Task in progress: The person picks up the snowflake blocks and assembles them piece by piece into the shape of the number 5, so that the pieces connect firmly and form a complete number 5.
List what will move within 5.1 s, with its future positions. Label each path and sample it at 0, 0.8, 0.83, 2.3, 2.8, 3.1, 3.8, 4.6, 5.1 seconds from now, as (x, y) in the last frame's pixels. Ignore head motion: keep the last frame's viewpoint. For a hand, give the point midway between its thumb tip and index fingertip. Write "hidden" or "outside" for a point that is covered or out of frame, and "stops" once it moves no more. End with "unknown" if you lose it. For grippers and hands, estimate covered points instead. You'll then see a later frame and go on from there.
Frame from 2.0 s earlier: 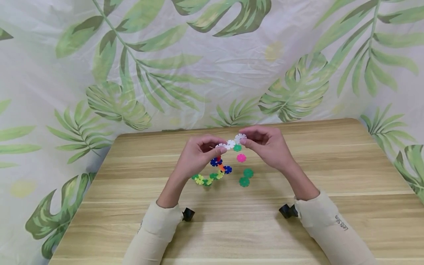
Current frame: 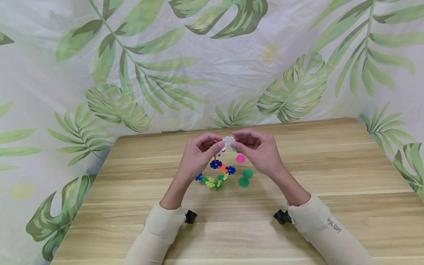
multicolored snowflake block assembly: (221, 168) (217, 167) (216, 167) (208, 168) (210, 168) (211, 169) (216, 173) (220, 176) (224, 179)
white snowflake block: (229, 141) (223, 140) (223, 140) (216, 141) (217, 140) (217, 141) (221, 142) (223, 143) (226, 145)
green snowflake block: (235, 149) (235, 149) (235, 149) (236, 148) (237, 142) (236, 139) (236, 141) (235, 143) (234, 144)
left hand: (216, 143) (211, 141) (211, 141) (203, 142) (205, 142) (206, 142) (209, 143) (212, 144) (214, 147)
right hand: (225, 140) (226, 139) (226, 139) (228, 148) (228, 142) (227, 137) (229, 140) (229, 144) (230, 146)

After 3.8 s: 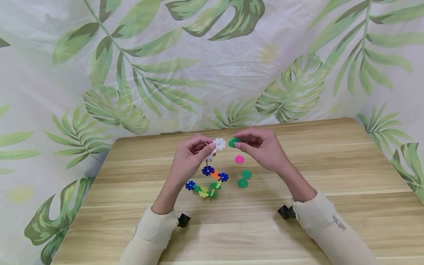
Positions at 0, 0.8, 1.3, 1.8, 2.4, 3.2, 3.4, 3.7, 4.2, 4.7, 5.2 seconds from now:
multicolored snowflake block assembly: (215, 174) (219, 178) (222, 181) (221, 182) (224, 181) (224, 178) (223, 176) (222, 171) (215, 165) (212, 162) (210, 161)
white snowflake block: (219, 144) (222, 145) (224, 147) (225, 149) (225, 148) (220, 145) (217, 144) (211, 142) (202, 137) (197, 136) (196, 136)
green snowflake block: (235, 143) (234, 144) (232, 146) (232, 148) (231, 148) (231, 144) (229, 142) (222, 138) (212, 133) (207, 131) (205, 131)
left hand: (208, 145) (210, 146) (213, 148) (214, 149) (214, 149) (218, 147) (215, 145) (209, 142) (201, 137) (196, 136) (194, 135)
right hand: (227, 142) (227, 146) (228, 148) (229, 150) (227, 148) (226, 143) (227, 142) (228, 141) (229, 143) (230, 149) (229, 158)

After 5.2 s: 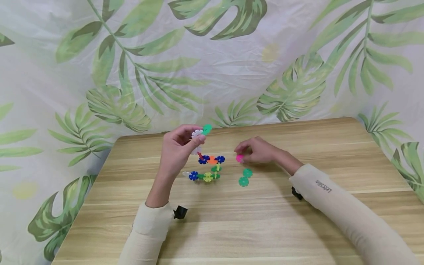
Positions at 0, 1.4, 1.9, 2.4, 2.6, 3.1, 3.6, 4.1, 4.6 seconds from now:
multicolored snowflake block assembly: (211, 160) (217, 166) (220, 169) (224, 172) (224, 172) (226, 172) (226, 173) (224, 172) (222, 169)
white snowflake block: (197, 135) (205, 139) (209, 141) (215, 143) (216, 143) (218, 145) (216, 146) (214, 145) hidden
green snowflake block: (207, 130) (214, 134) (219, 137) (225, 139) (227, 140) (228, 142) (226, 143) (224, 143) (220, 144)
pink snowflake block: (240, 158) (241, 147) (242, 139) (241, 135) (239, 135) (237, 137) (234, 139) (231, 139) (227, 139)
left hand: (196, 134) (202, 138) (206, 141) (211, 143) (213, 144) (215, 145) (214, 145) (213, 145) (211, 141)
right hand: (230, 157) (233, 147) (234, 137) (233, 133) (231, 134) (230, 136) (227, 139) (225, 138) (222, 137)

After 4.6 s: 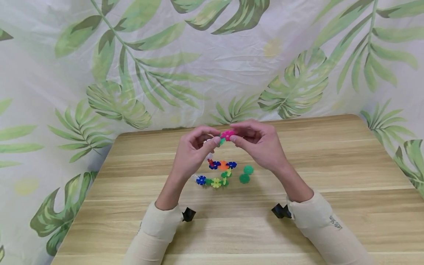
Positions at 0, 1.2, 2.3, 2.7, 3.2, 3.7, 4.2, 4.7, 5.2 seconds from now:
green snowflake block: (221, 141) (213, 139) (210, 139) (210, 139) (209, 139) (210, 139) stops
pink snowflake block: (229, 135) (218, 133) stops
green snowflake block: (244, 178) (244, 178) (244, 178) (244, 178) (244, 178) (245, 166) (240, 146) (235, 136) (230, 133)
left hand: (212, 138) (204, 134) stops
right hand: (223, 134) (226, 140) (237, 173) (236, 177) (234, 177) (236, 164) (233, 145) (229, 134) (224, 130)

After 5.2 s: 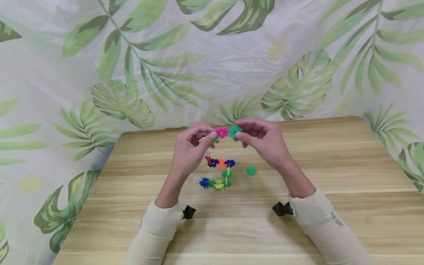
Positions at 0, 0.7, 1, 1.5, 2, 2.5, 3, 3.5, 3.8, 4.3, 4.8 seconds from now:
pink snowflake block: (222, 132) (221, 135) (221, 135) (220, 136) (220, 135) (215, 132) (213, 131) stops
green snowflake block: (235, 132) (232, 135) (231, 135) (230, 136) (229, 136) (226, 132) (223, 131) stops
right hand: (228, 130) (225, 133) (225, 134) (224, 135) (222, 134) (227, 134) (241, 138) (242, 147) (243, 152) (241, 161) (243, 167)

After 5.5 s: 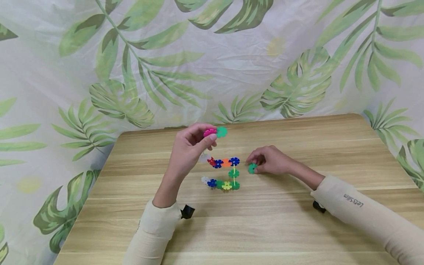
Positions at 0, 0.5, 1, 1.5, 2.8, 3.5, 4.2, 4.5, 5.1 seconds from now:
pink snowflake block: (210, 132) (211, 133) (211, 133) (212, 134) (215, 136) (215, 137) (216, 138) (215, 138) (219, 134)
green snowflake block: (222, 132) (223, 132) (223, 133) (223, 134) (227, 137) (228, 139) (228, 140) (227, 139) (230, 134)
green snowflake block: (252, 169) (253, 157) (248, 141) (242, 136) (237, 135) (236, 136) (236, 137) (236, 137) (240, 134)
left hand: (209, 134) (209, 135) (210, 135) (211, 135) (214, 138) (215, 140) (216, 141) (215, 140) (214, 136)
right hand: (243, 167) (244, 156) (240, 141) (235, 135) (229, 134) (228, 136) (229, 138) (228, 137) (231, 133)

